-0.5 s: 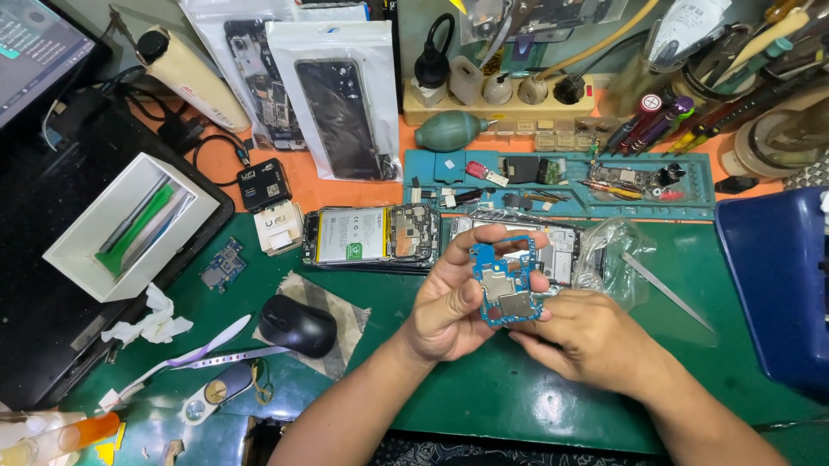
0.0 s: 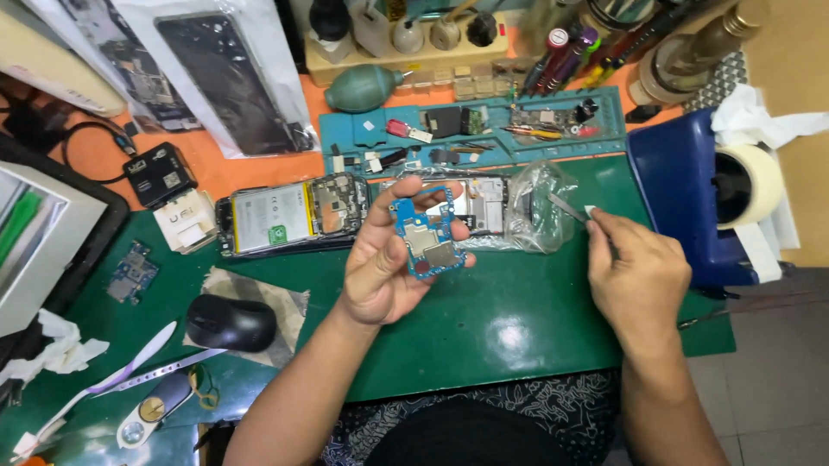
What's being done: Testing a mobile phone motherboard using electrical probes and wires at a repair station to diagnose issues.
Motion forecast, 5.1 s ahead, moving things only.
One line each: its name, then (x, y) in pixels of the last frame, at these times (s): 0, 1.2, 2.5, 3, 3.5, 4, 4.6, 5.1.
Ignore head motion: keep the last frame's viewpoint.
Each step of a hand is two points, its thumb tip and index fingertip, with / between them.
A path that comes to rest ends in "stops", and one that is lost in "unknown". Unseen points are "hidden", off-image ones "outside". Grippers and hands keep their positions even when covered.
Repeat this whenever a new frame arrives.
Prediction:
blue phone motherboard: (429, 233) (391, 360) (517, 160) (527, 177) (471, 191) (472, 197) (477, 199) (481, 198)
small white sticker piece: (591, 211) (603, 243) hidden hidden hidden hidden hidden hidden
left hand: (401, 248)/(416, 186) (348, 395)/(370, 291) (507, 206)/(493, 127) (526, 235)/(508, 107) (492, 192)/(420, 21) (494, 182)/(434, 23) (495, 184)/(445, 30) (500, 182)/(448, 27)
right hand: (598, 224)/(594, 213) (615, 197)/(641, 230) (594, 157)/(581, 164) (600, 154)/(598, 198) (529, 231)/(538, 155) (525, 230)/(544, 183) (525, 233)/(549, 190) (527, 237)/(551, 194)

